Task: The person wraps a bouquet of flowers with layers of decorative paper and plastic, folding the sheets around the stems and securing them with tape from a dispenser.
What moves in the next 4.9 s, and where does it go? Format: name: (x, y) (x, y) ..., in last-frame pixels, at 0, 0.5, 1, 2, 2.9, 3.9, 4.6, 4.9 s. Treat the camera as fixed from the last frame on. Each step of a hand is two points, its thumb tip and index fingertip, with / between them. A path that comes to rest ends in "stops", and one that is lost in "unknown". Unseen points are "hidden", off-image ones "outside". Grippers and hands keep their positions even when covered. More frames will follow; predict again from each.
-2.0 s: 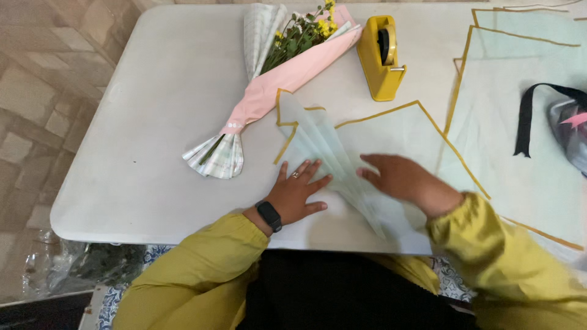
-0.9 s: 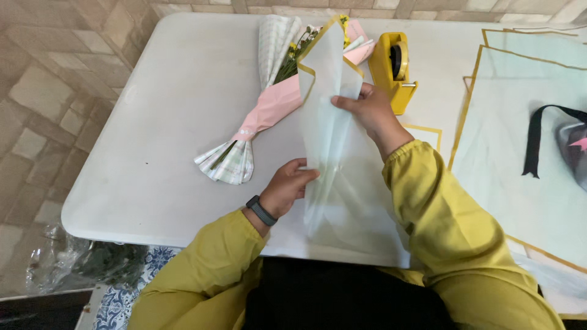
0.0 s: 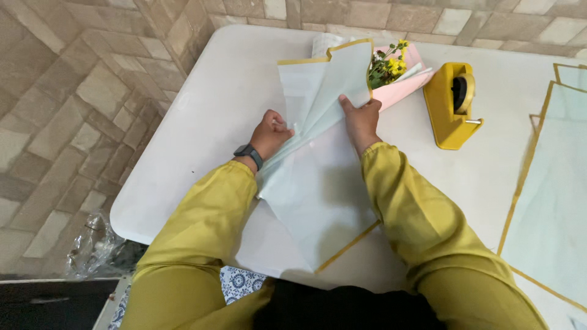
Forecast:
flower bouquet in pink and plaid paper: (385, 82) (385, 82) (374, 94) (359, 97) (361, 94) (364, 100) (350, 88) (351, 92)
pale blue gold-edged wrapping sheet: (312, 147) (323, 154) (330, 152) (383, 149) (384, 146) (388, 148) (360, 128) (362, 131)
left hand: (292, 132)/(282, 123) (303, 122)/(308, 112) (313, 131)/(317, 116) (369, 161)/(357, 138) (374, 160)/(360, 135) (379, 155)/(360, 129) (353, 127)/(333, 112) (357, 128)/(336, 114)
right hand: (341, 97)/(367, 99) (306, 145)/(300, 125) (319, 152)/(314, 138) (373, 172)/(380, 159) (373, 174)/(382, 164) (382, 158)/(395, 145) (377, 153)/(361, 149) (390, 143)/(345, 156)

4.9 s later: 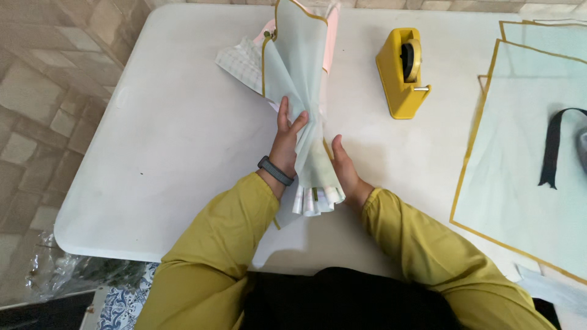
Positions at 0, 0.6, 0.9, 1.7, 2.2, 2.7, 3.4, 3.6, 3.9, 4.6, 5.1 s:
flower bouquet in pink and plaid paper: (293, 73) (299, 86) (300, 84) (299, 85) (299, 84) (302, 83) stops
pale blue gold-edged wrapping sheet: (308, 115) (322, 126) (324, 129) (318, 122) (318, 123) (323, 122) (321, 125) (321, 125) (322, 126) (323, 127) (314, 133)
left hand: (303, 112)/(283, 98) (320, 130)/(296, 111) (326, 135)/(300, 118) (324, 140)/(310, 123) (310, 123)/(302, 117) (321, 106)/(296, 99) (321, 110)/(282, 96) (326, 108)/(294, 97) (326, 109)/(295, 99) (320, 107)/(291, 106) (271, 147)/(240, 136)
right hand: (336, 125)/(295, 142) (336, 126)/(329, 139) (305, 149)/(322, 136) (313, 153)/(309, 134) (311, 164)/(311, 139) (310, 166)/(309, 141) (311, 163)/(309, 141) (314, 155)/(309, 139) (318, 150)/(309, 140) (321, 150)/(317, 128) (322, 149)/(316, 128)

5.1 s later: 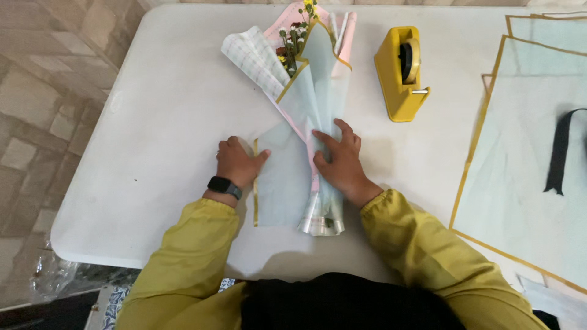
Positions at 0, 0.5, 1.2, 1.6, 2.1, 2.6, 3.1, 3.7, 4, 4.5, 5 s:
flower bouquet in pink and plaid paper: (303, 87) (299, 91) (295, 95) (295, 94) (298, 95) (311, 101) (296, 105) (299, 113) (295, 116) (288, 105) (276, 104)
pale blue gold-edged wrapping sheet: (312, 138) (306, 141) (304, 145) (304, 144) (313, 143) (334, 146) (321, 147) (333, 158) (326, 159) (311, 150) (298, 149)
left hand: (267, 152)/(236, 141) (276, 154)/(248, 115) (260, 136)/(247, 136) (274, 136)/(277, 146) (290, 177)/(290, 142) (279, 137)/(264, 133) (259, 125)/(266, 132) (293, 135)/(301, 136) (285, 155)/(280, 152) (291, 181)/(281, 173) (282, 175)/(260, 141)
right hand: (319, 155)/(314, 133) (318, 156)/(312, 134) (312, 161)/(308, 139) (307, 158)/(309, 135) (319, 169)/(317, 130) (350, 165)/(342, 127) (335, 177)/(324, 136) (362, 190)/(345, 146) (346, 195)/(333, 153) (321, 183)/(312, 145) (312, 185)/(301, 146)

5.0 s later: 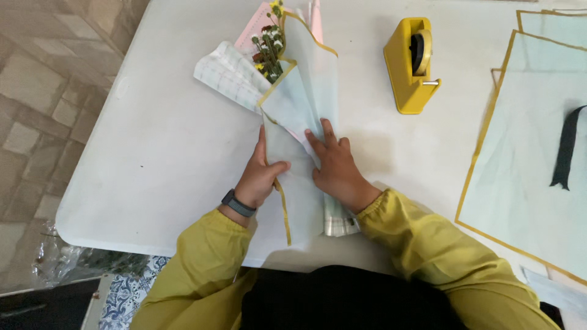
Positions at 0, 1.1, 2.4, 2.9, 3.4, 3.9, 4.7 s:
pale blue gold-edged wrapping sheet: (307, 136) (310, 130) (314, 121) (312, 122) (313, 122) (311, 125) (309, 125)
left hand: (290, 161)/(269, 128) (296, 155)/(306, 136) (332, 152)/(316, 118) (335, 147)/(315, 115) (337, 153)/(314, 110) (292, 115)/(275, 91) (252, 95)/(253, 95)
right hand: (320, 171)/(310, 133) (314, 153)/(307, 128) (322, 142)/(315, 116) (327, 135)/(328, 105) (328, 143)/(322, 108) stops

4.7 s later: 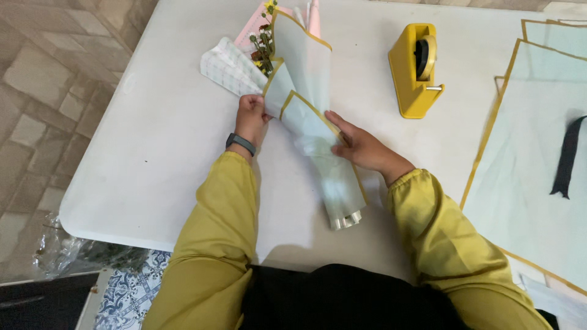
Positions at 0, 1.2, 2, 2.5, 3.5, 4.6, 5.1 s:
flower bouquet in pink and plaid paper: (286, 88) (279, 86) (246, 91) (240, 94) (246, 106) (242, 114) (240, 114)
pale blue gold-edged wrapping sheet: (315, 128) (312, 128) (294, 116) (290, 117) (302, 124) (298, 143) (298, 144)
left hand: (259, 97)/(259, 97) (332, 122)/(320, 119) (307, 99)/(296, 105) (300, 93)/(287, 102) (318, 109)/(303, 113) (273, 101)/(263, 72) (290, 124)/(291, 97)
right hand: (334, 150)/(327, 113) (342, 185)/(350, 175) (376, 156)/(375, 163) (359, 167)/(367, 166) (364, 141)/(386, 114) (334, 134)/(334, 142) (332, 140)/(331, 147)

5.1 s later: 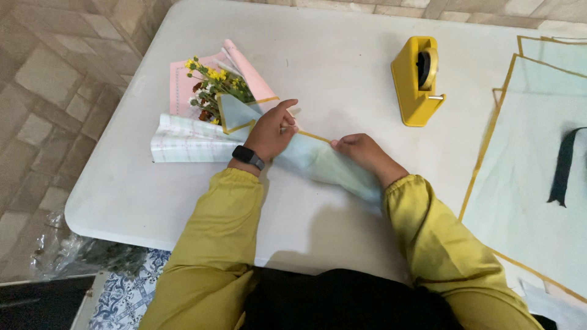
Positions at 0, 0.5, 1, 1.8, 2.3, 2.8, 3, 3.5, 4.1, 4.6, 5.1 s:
flower bouquet in pink and plaid paper: (248, 119) (248, 124) (265, 134) (264, 136) (266, 137) (264, 135) (263, 133) (268, 138) (264, 137) stops
pale blue gold-edged wrapping sheet: (303, 149) (304, 151) (314, 156) (316, 158) (318, 159) (314, 151) (313, 149) (317, 153) stops
left hand: (296, 130)/(297, 103) (299, 130)/(309, 111) (349, 174)/(344, 135) (355, 208)/(368, 153) (347, 213)/(369, 153) (359, 179)/(364, 135) (355, 178)/(359, 132) (357, 171)/(357, 146) (347, 154)/(349, 137) (309, 125)/(292, 122) (289, 118)/(285, 127)
right hand: (336, 146)/(334, 153) (337, 147)/(340, 153) (357, 154)/(361, 163) (359, 160)/(358, 162) (357, 157)/(359, 165) (368, 189)/(369, 156) (369, 188)/(371, 163) (382, 196)/(373, 178) (362, 157)/(355, 131) (367, 161)/(361, 157) (366, 163)/(359, 158)

